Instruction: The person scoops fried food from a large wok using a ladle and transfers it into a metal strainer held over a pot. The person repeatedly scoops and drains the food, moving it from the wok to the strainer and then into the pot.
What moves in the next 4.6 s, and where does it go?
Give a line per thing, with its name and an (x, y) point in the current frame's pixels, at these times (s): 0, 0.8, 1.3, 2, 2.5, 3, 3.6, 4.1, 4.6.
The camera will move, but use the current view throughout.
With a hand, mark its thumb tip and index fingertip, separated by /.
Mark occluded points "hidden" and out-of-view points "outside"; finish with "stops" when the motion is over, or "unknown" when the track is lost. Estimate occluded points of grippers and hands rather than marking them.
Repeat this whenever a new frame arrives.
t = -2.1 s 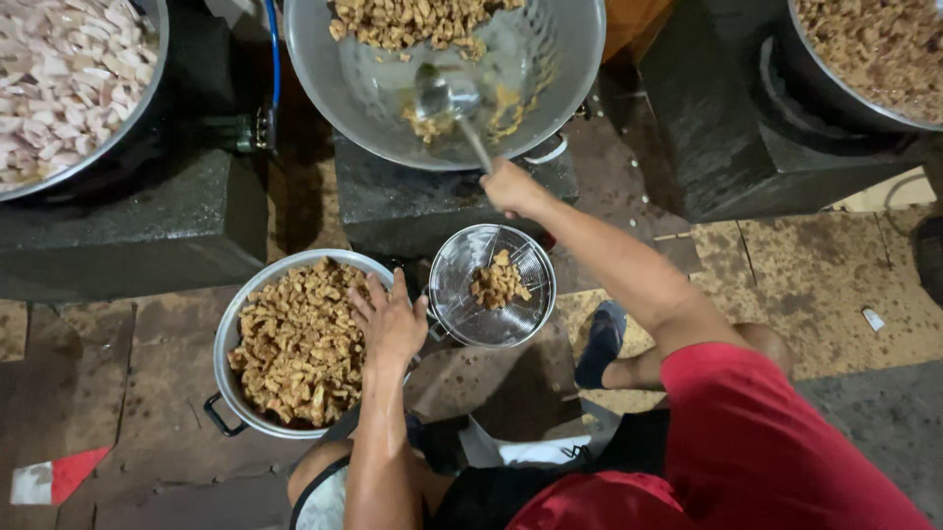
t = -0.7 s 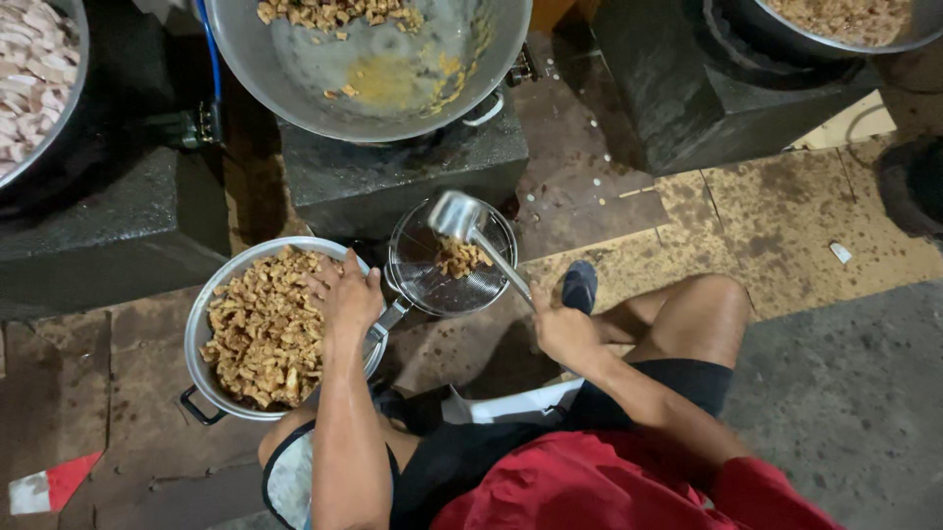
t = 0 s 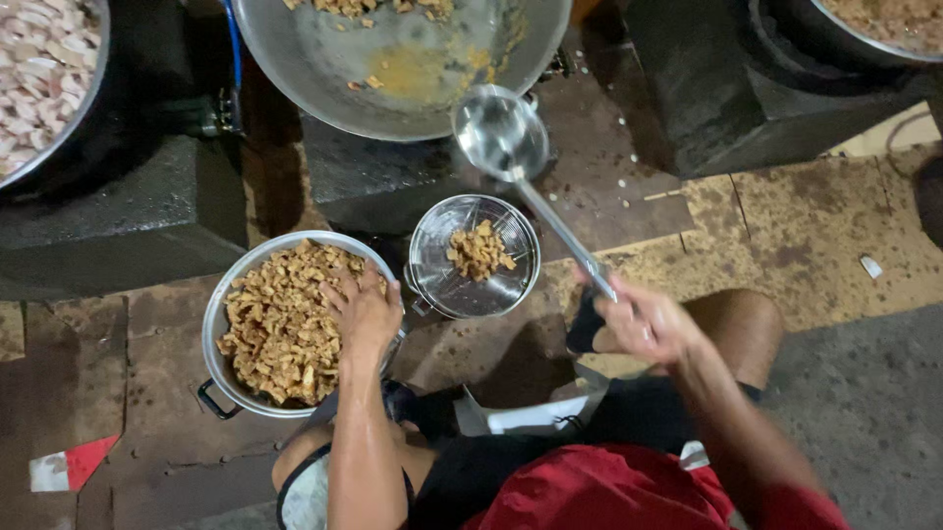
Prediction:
long-handled metal ladle: (513, 156) (384, 66) (356, 54) (439, 134) (501, 235) (534, 196) (449, 19) (351, 57) (364, 55)
right hand: (614, 278)/(581, 278) (435, 135)/(438, 134) (383, 121)/(392, 138) (546, 245)/(532, 235) (577, 334)/(578, 298) (625, 311)/(590, 309) (468, 97)/(477, 93) (422, 117)/(421, 123) (419, 125)/(431, 141)

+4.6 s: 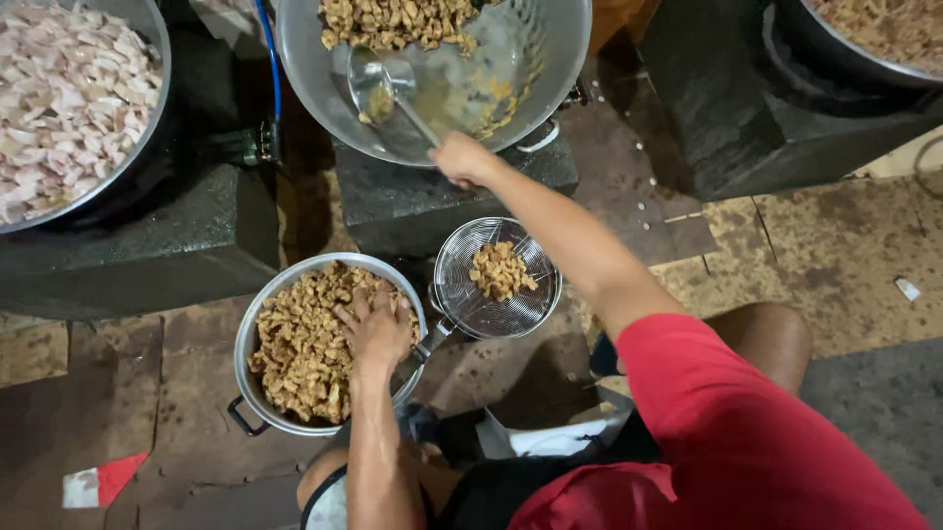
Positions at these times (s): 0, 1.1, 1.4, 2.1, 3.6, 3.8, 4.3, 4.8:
long-handled metal ladle: (383, 88) (470, 202) (505, 260) (515, 161) (499, 202) (515, 246) (523, 247) (481, 103)
right hand: (434, 150)/(445, 166) (566, 300)/(557, 289) (588, 356)/(585, 316) (620, 285)/(591, 284) (603, 309)/(598, 287) (581, 338)/(581, 305) (585, 341)/(579, 324) (568, 192)/(565, 204)

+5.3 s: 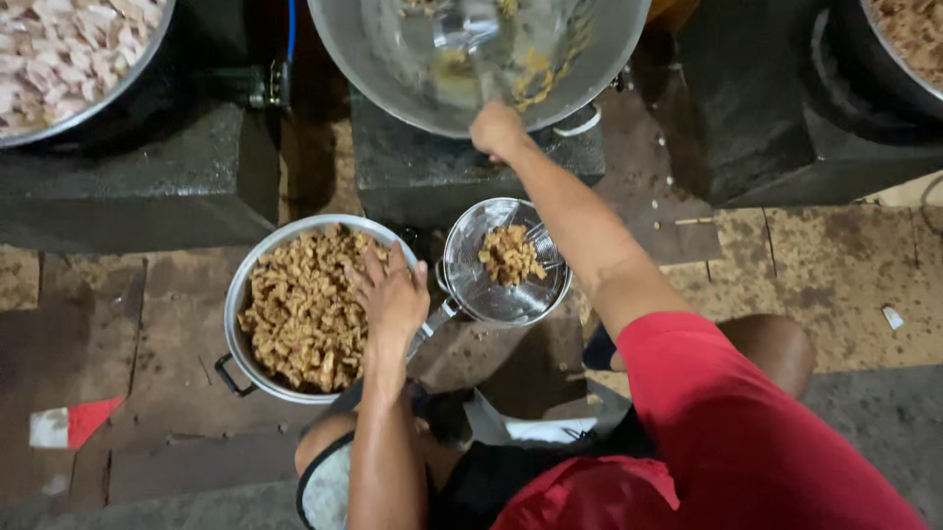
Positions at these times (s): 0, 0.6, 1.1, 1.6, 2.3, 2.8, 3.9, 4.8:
long-handled metal ladle: (473, 40) (530, 42) (423, 60) (515, 164) (532, 244) (536, 129) (474, 113) (548, 247)
right hand: (483, 136)/(485, 146) (543, 120)/(547, 128) (471, 112)/(477, 125) (607, 295)/(591, 269) (580, 352)/(589, 323) (629, 257)/(612, 254) (562, 234)/(545, 212) (615, 352)/(602, 339)

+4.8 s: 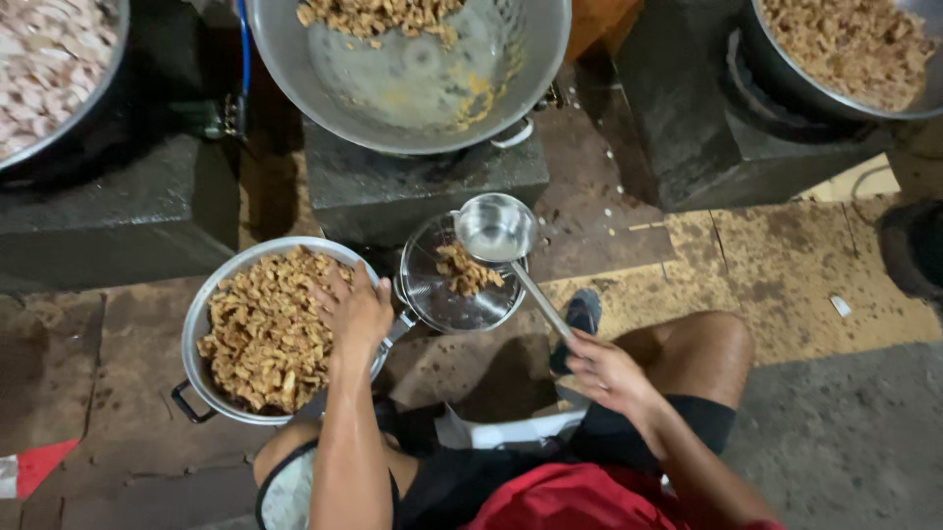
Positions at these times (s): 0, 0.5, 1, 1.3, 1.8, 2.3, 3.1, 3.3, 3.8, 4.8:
long-handled metal ladle: (505, 246) (459, 63) (374, 79) (368, 67) (465, 208) (495, 240) (472, 63) (413, 85) (421, 130) (486, 189)
right hand: (574, 340)/(563, 330) (501, 146)/(505, 162) (413, 146)/(417, 159) (448, 144)/(441, 142) (546, 320)/(549, 279) (564, 336)/(555, 324) (478, 139)/(492, 120) (433, 151)/(443, 161) (520, 239)/(509, 211) (588, 298)/(587, 309)

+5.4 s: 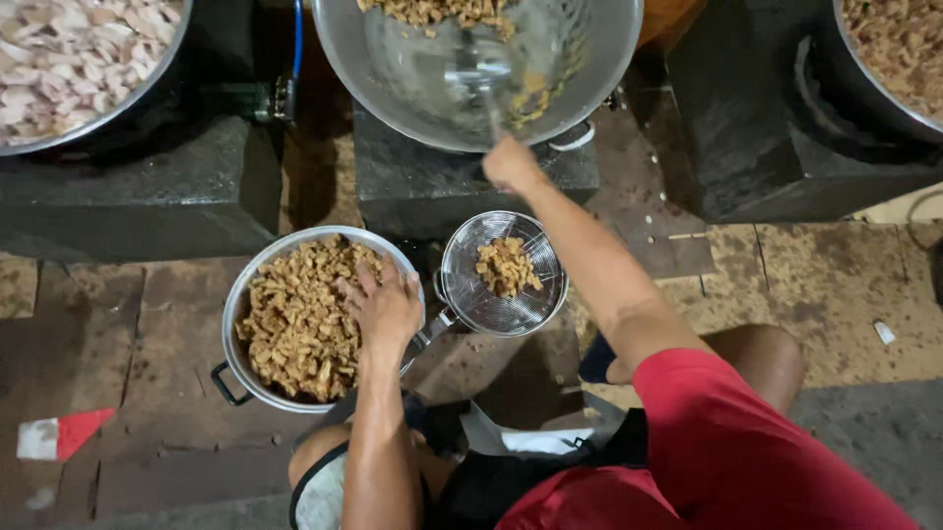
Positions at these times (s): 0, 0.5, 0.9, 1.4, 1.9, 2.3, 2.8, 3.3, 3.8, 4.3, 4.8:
long-handled metal ladle: (482, 77) (504, 56) (413, 77) (493, 194) (525, 257) (525, 177) (518, 76) (470, 103) (515, 246) (540, 240) (523, 52)
right hand: (495, 166)/(501, 169) (514, 128)/(513, 137) (473, 134)/(481, 148) (581, 314)/(584, 268) (597, 341)/(600, 313) (631, 289)/(630, 307) (523, 160)/(528, 158) (554, 206)/(543, 191) (617, 358)/(610, 313) (640, 350)/(636, 358) (529, 128)/(547, 101)

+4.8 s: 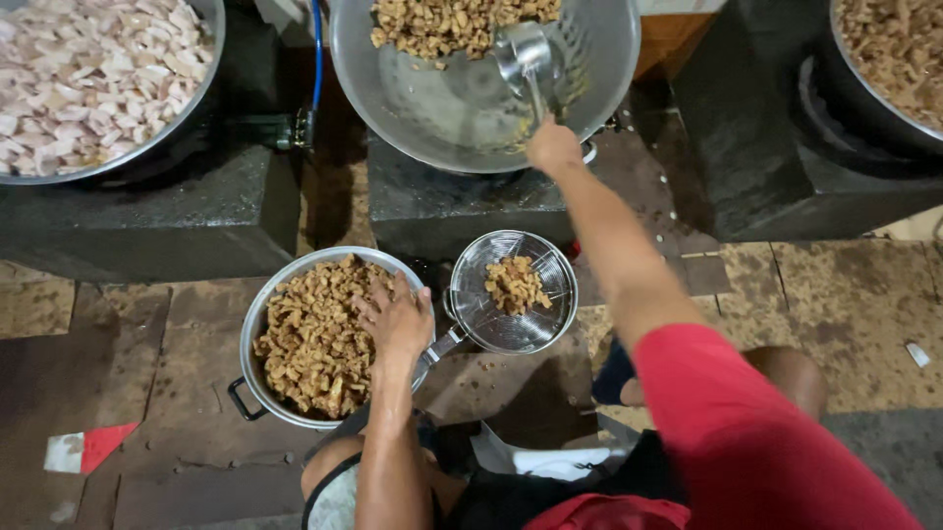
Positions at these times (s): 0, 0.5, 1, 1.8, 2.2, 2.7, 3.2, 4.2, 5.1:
long-handled metal ladle: (526, 63) (464, 70) (419, 96) (516, 260) (547, 238) (517, 62) (426, 98) (542, 252) (455, 92)
left hand: (425, 292)/(397, 273) (421, 289)/(395, 271) (422, 285)/(392, 267) (430, 284)/(403, 264) (430, 280)/(409, 266) (414, 273)/(402, 280) (404, 274)/(383, 263) (413, 281)/(394, 271) (367, 405)/(332, 376)
right hand: (534, 136)/(552, 109) (507, 121)/(508, 128) (469, 142)/(478, 156) (605, 364)/(602, 326) (662, 353)/(630, 347) (537, 128)/(547, 112) (495, 140)/(502, 156) (625, 360)/(614, 344) (490, 180)/(490, 172)

